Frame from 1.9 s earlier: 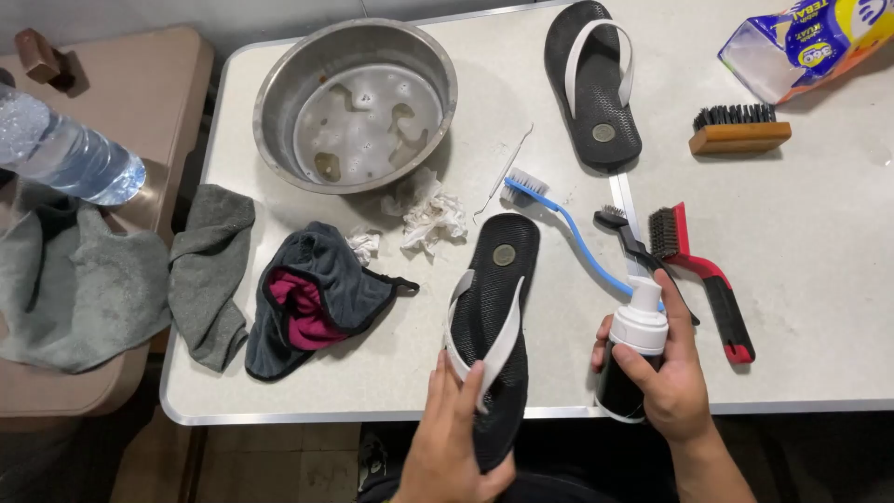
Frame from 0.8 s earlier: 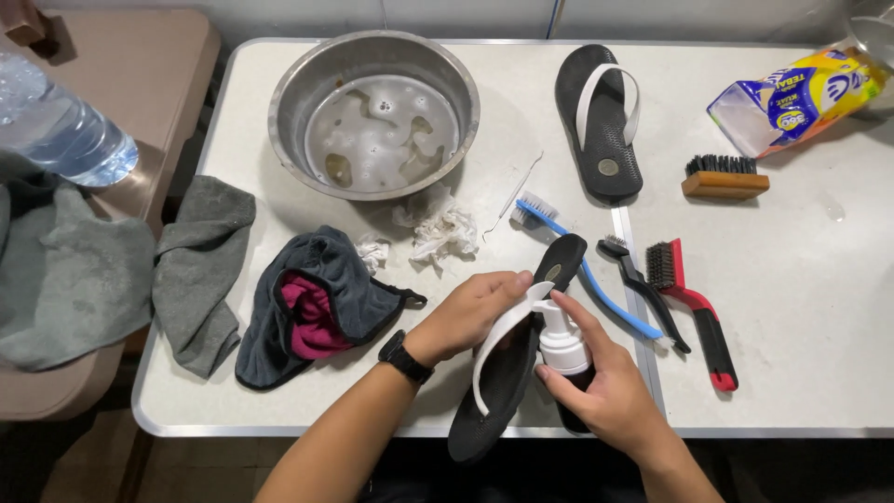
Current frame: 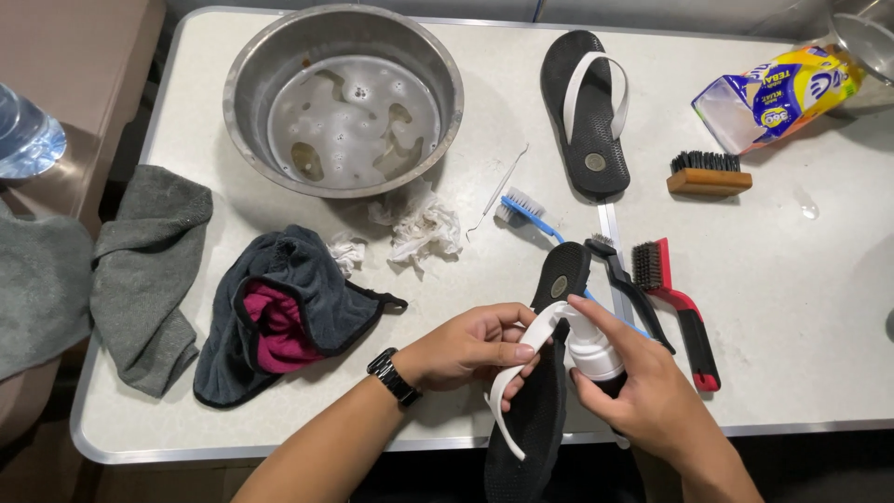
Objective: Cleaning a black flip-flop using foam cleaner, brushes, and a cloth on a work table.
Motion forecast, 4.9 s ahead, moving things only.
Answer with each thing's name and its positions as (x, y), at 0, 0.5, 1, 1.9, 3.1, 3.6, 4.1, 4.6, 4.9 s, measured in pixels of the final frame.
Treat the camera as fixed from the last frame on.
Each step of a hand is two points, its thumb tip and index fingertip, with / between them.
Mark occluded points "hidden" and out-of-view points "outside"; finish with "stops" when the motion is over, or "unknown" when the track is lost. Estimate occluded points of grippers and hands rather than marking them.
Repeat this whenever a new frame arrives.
black flip-flop with white strap: (539, 374) (540, 375) (538, 377) (530, 383) (537, 372) (523, 360) (521, 359) (523, 360) (528, 362)
black foam cleaner bottle with white pump: (601, 366) (595, 368) (594, 363) (593, 388) (630, 376) (603, 407) (604, 406) (619, 377) (717, 338)
left hand: (528, 354)/(539, 347) (527, 356)/(551, 331) (528, 356)/(552, 330) (497, 314)/(557, 347) (483, 323)/(563, 331) (472, 313)/(546, 308) (486, 319)/(554, 310) (480, 318)/(547, 313) (488, 307)/(557, 312)
right hand: (579, 377)/(571, 299) (573, 377)/(563, 311) (572, 376)/(564, 315) (576, 411)/(554, 336) (608, 386)/(588, 313) (588, 426)/(546, 364) (592, 430)/(549, 370) (620, 395)/(564, 342) (697, 365)/(765, 260)

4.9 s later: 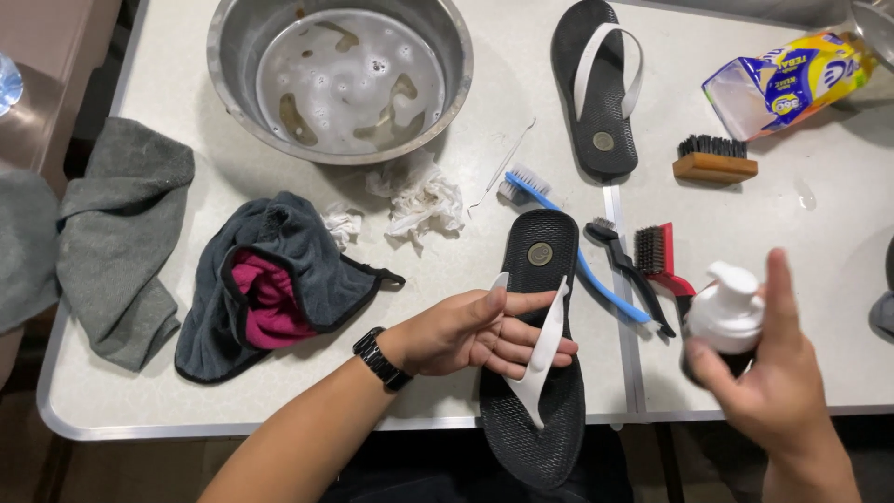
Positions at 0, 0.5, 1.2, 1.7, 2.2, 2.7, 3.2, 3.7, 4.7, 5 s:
black flip-flop with white strap: (535, 347) (532, 350) (529, 354) (529, 355) (526, 356) (525, 359) (517, 355) (525, 358) (522, 364) (522, 368)
black foam cleaner bottle with white pump: (722, 327) (774, 275) stops
blue long-handled brush: (580, 256) (580, 256) (614, 268) (612, 270) (688, 245) (648, 339) (614, 370) (609, 365) (610, 371) (604, 387)
left hand: (500, 289)/(563, 295) (514, 268)/(551, 310) (504, 273)/(547, 310) (506, 274)/(546, 309) (509, 277)/(549, 317) (514, 279)/(553, 315) (493, 261)/(549, 307) (482, 260)/(552, 310) (478, 266)/(550, 316) (476, 271)/(548, 322)
right hand: (699, 353)/(778, 250) (757, 273)/(891, 257) (619, 304)/(621, 284) (598, 301)/(604, 277) (643, 307)/(625, 281) (635, 405)/(637, 342) (604, 430)/(618, 377) (594, 430)/(604, 372) (628, 432)/(625, 368) (633, 442)/(614, 381)

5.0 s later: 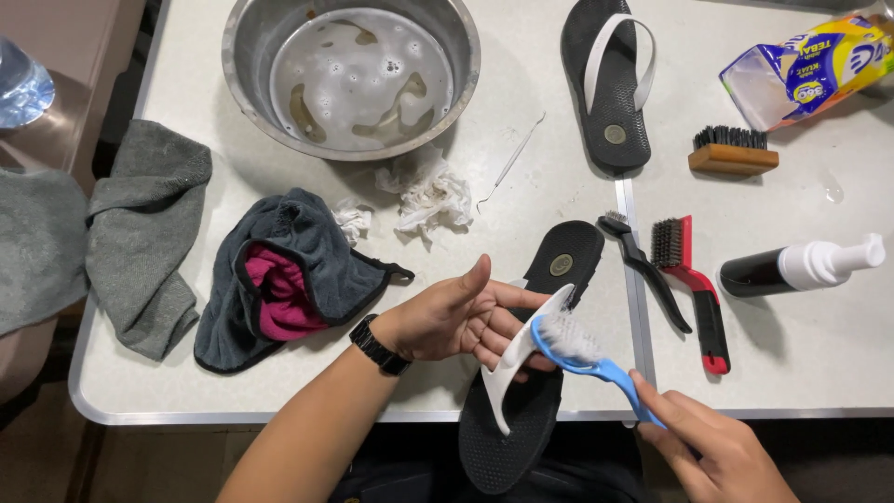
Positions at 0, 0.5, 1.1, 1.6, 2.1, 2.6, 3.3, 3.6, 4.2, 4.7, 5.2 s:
blue long-handled brush: (610, 370) (623, 360) (633, 362) (623, 370) (627, 366) (606, 391) (629, 372) (623, 378) (604, 399) (613, 355) (606, 328)
left hand: (484, 259)/(558, 312) (493, 265)/(554, 324) (496, 271)/(558, 312) (503, 276)/(560, 311) (494, 266)/(561, 300) (494, 259)/(561, 302) (501, 264)/(562, 304) (498, 261)/(562, 302) (494, 259)/(566, 303) (487, 251)/(558, 292) (472, 244)/(541, 293)
right hand: (647, 435)/(627, 373) (636, 432)/(638, 369) (640, 428)/(648, 372) (643, 442)/(647, 379) (659, 431)/(654, 375) (661, 442)/(636, 397) (695, 433)/(663, 375) (703, 442)/(660, 387) (653, 447)/(630, 398) (630, 414)/(629, 365) (628, 394)/(622, 339)

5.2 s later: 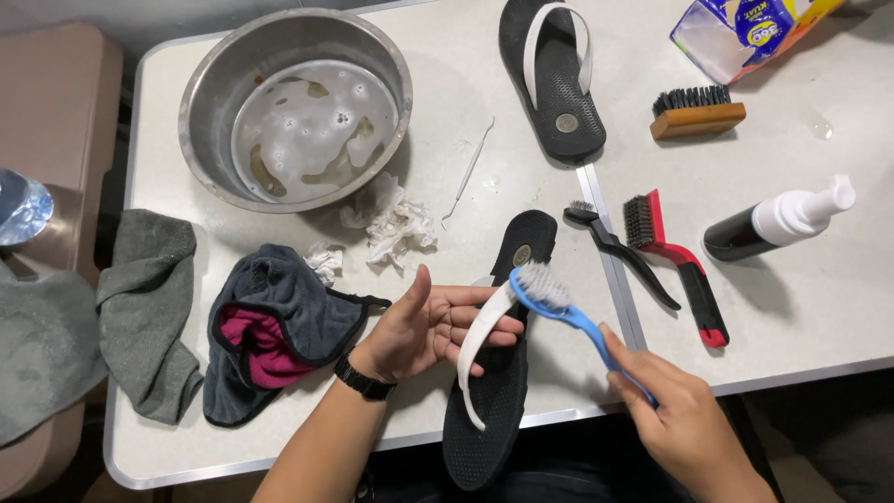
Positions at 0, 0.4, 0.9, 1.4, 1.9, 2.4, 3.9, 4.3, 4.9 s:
black flip-flop with white strap: (499, 349) (506, 350) (512, 362) (501, 348) (504, 350) (504, 354) (491, 349) stops
blue long-handled brush: (581, 320) (596, 311) (615, 341) (579, 319) (586, 326) (585, 329) (549, 385) (555, 397) (576, 417)
left hand: (420, 267)/(508, 298) (418, 271)/(508, 298) (463, 282)/(534, 321) (477, 294)/(521, 308) (470, 301)/(508, 310) (506, 345)/(498, 320) (469, 461)/(464, 358) (466, 458)/(459, 357) (468, 454)/(475, 362)
right hand: (614, 383)/(599, 329) (633, 380)/(615, 315) (654, 421)/(643, 356) (607, 387)/(593, 326) (611, 401)/(601, 334) (611, 398)/(599, 335) (593, 447)/(575, 394) (600, 446)/(576, 402) (651, 438)/(599, 415)

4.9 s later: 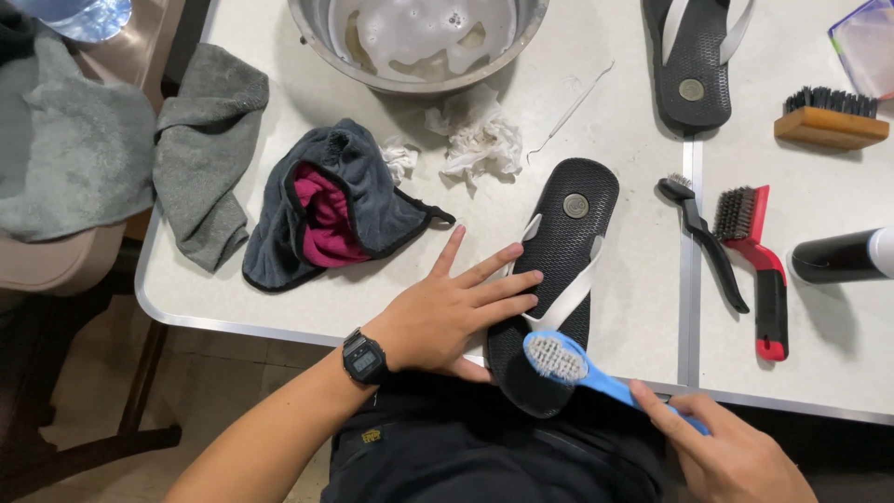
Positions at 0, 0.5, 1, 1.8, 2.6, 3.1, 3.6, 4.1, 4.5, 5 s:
blue long-handled brush: (606, 384) (627, 379) (646, 328) (649, 328) (615, 337) (637, 308) (651, 308) (619, 306) (642, 300) (635, 303)
right hand: (678, 424)/(635, 387) (721, 416)/(660, 380) (689, 396)/(673, 337) (680, 387)/(676, 338) (642, 407)/(633, 346) (649, 383)/(648, 319) (660, 386)/(658, 322) (627, 376)/(633, 313) (644, 378)/(657, 312) (638, 381)/(650, 317)

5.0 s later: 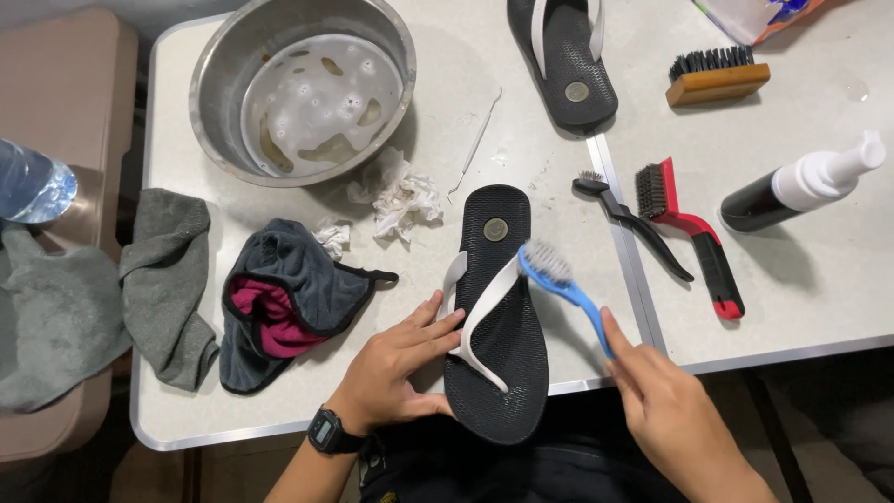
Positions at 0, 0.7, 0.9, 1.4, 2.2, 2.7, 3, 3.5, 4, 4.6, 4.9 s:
black flip-flop with white strap: (496, 314) (496, 313) (496, 314) (495, 317) (486, 315) (484, 313) (477, 318) (490, 313) stops
blue long-handled brush: (585, 302) (584, 290) (579, 302) (582, 330) (574, 393) (592, 390) (618, 356) (601, 398) (598, 395) (610, 351) (610, 335)
left hand: (460, 417)/(464, 333) (461, 417)/(464, 336) (461, 416)/(465, 336) (470, 416)/(470, 337) (461, 420)/(473, 333) (471, 422)/(475, 324) (459, 436)/(454, 313) (485, 335)/(494, 298) (485, 333)/(497, 302) (468, 350)/(466, 329) (465, 356)/(453, 334)
right hand: (610, 377)/(602, 312) (607, 367)/(598, 302) (609, 371)/(598, 311) (632, 390)/(605, 334) (673, 405)/(597, 381) (709, 407)/(620, 374) (683, 393)/(638, 349) (661, 421)/(613, 388) (669, 405)/(613, 386) (650, 393)/(627, 349) (648, 386)/(629, 337)

